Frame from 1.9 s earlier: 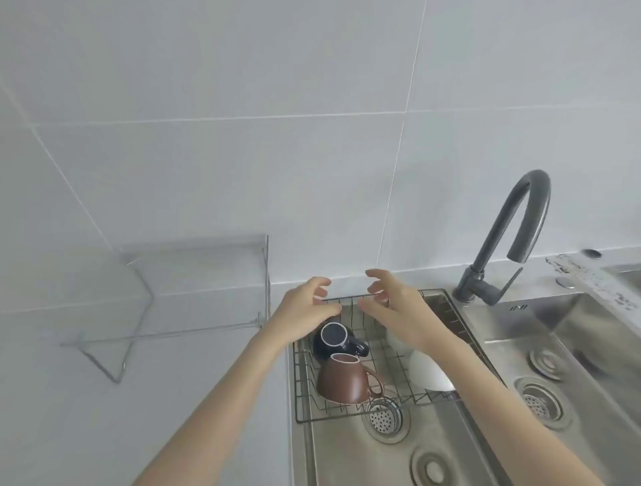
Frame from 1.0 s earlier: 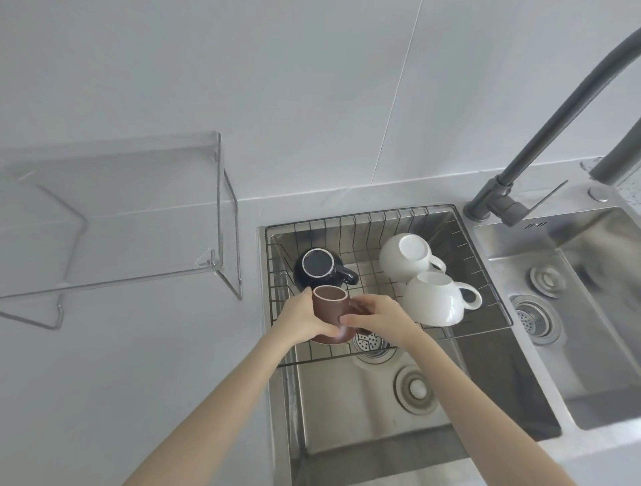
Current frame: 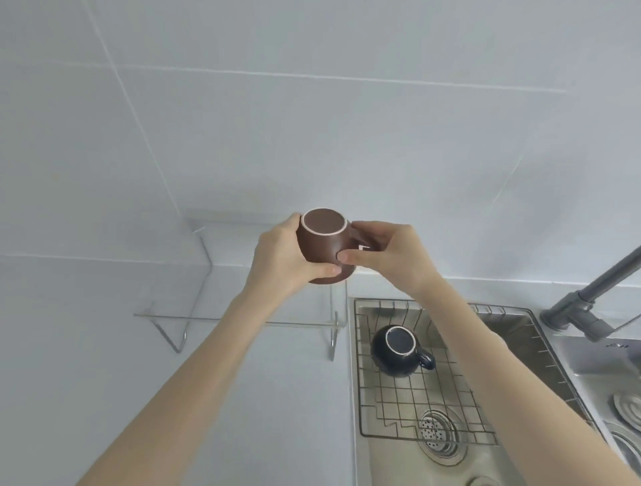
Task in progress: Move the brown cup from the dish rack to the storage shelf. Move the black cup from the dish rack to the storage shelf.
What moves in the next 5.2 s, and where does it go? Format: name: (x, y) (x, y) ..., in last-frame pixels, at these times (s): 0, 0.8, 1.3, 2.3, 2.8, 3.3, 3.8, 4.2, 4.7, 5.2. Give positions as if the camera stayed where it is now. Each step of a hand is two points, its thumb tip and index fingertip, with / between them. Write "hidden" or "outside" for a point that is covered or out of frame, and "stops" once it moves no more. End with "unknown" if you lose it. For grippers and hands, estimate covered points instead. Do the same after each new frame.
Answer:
brown cup: (327, 245) (205, 228) (203, 230) stops
black cup: (397, 351) (397, 351) (397, 351) (397, 351) (398, 343) (415, 321) (345, 229) (298, 235) stops
left hand: (343, 270)/(320, 227) (210, 250)/(205, 212) (207, 251)/(202, 213) (426, 342)/(397, 301) (409, 357)/(383, 320) (429, 331)/(408, 308) (366, 229)/(340, 211) (313, 225)/(293, 222) (317, 222)/(291, 228) (408, 258)/(387, 223)
right hand: (339, 259)/(343, 239) (207, 238)/(219, 224) (203, 238)/(221, 219) (432, 312)/(428, 300) (408, 354)/(409, 337) (426, 331)/(427, 311) (364, 226)/(356, 217) (320, 209)/(313, 226) (321, 191)/(310, 212) (441, 232)/(425, 235)

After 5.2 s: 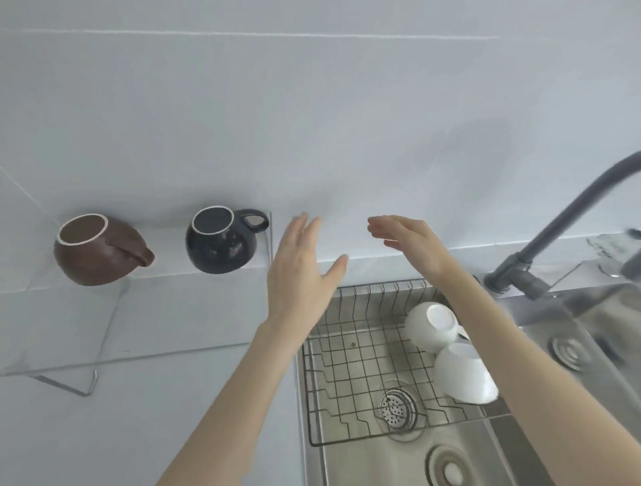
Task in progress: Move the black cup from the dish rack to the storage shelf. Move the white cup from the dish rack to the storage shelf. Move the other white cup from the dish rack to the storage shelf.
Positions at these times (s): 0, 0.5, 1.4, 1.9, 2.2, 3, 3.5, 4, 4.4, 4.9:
white cup: (465, 374) (462, 375) (421, 332) (198, 293) (100, 299) (66, 317) stops
white cup: (432, 327) (432, 327) (432, 327) (432, 327) (432, 327) (432, 327) (432, 327) (432, 327) (435, 331) (420, 309)
left hand: (344, 254)/(318, 215) (488, 381)/(459, 355) (442, 349)/(421, 320) (172, 328)/(169, 276) (57, 336)/(62, 272) (18, 359)/(52, 287) (303, 330)/(301, 285) (437, 348)/(416, 309) (447, 351)/(420, 310) (436, 330)/(408, 294)
right hand: (379, 217)/(365, 222) (493, 350)/(486, 349) (470, 316)/(448, 308) (237, 270)/(231, 267) (129, 287)/(131, 284) (89, 323)/(87, 320) (321, 293)/(318, 273) (477, 334)/(471, 315) (467, 342)/(462, 333) (452, 314)/(449, 306)

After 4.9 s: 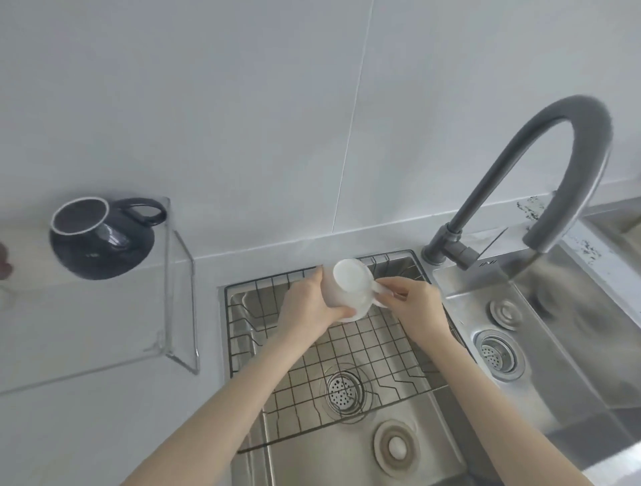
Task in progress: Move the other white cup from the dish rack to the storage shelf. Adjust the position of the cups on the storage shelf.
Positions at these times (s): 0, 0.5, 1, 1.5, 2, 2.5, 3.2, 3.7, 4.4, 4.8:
black cup: (100, 238) (100, 238) (100, 238) (100, 238) (100, 238) (100, 238) (100, 233) (94, 233) (87, 233) (84, 234)
white cup: (349, 289) (144, 268) (94, 304) (88, 308) (62, 322) (63, 323) (56, 320) stops
left hand: (357, 311)/(331, 275) (137, 307)/(85, 262) (81, 333)/(33, 322) (63, 332)/(16, 307) outside outside outside/(54, 229) outside/(52, 230) outside/(53, 223) outside/(13, 203)
right hand: (373, 292)/(372, 284) (172, 264)/(155, 256) (117, 291)/(93, 287) (122, 272)/(108, 245) (153, 291)/(119, 283) (162, 285)/(135, 282) (155, 199)/(147, 198) (160, 202)/(158, 195) (144, 216)/(141, 212) (119, 200)/(122, 192)

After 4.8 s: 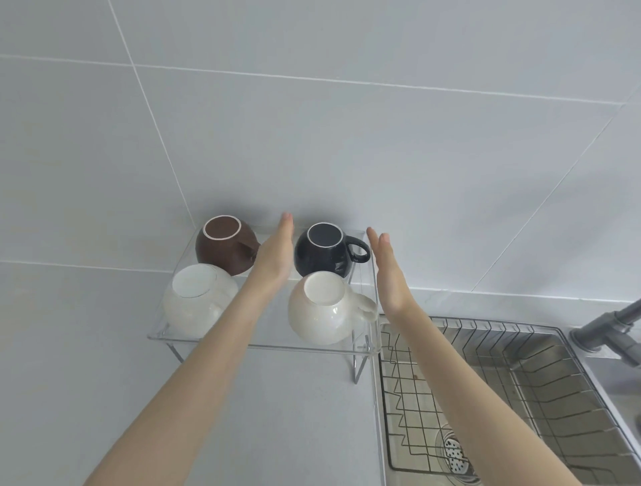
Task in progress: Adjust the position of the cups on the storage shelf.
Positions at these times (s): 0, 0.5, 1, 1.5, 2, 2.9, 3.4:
brown cup: (226, 245) (226, 244) (217, 244) (217, 244) stops
left hand: (285, 211)/(292, 219) (188, 199)/(214, 216) (177, 208)/(210, 221) (169, 215)/(200, 224) (129, 261)/(181, 263) (140, 282)/(161, 296) (193, 277)/(175, 263)
right hand: (384, 234)/(366, 226) (275, 238)/(266, 243) (271, 237)/(240, 233) (269, 237)/(253, 232) (253, 296)/(246, 295) (256, 285)/(255, 281) (234, 285)/(235, 269)

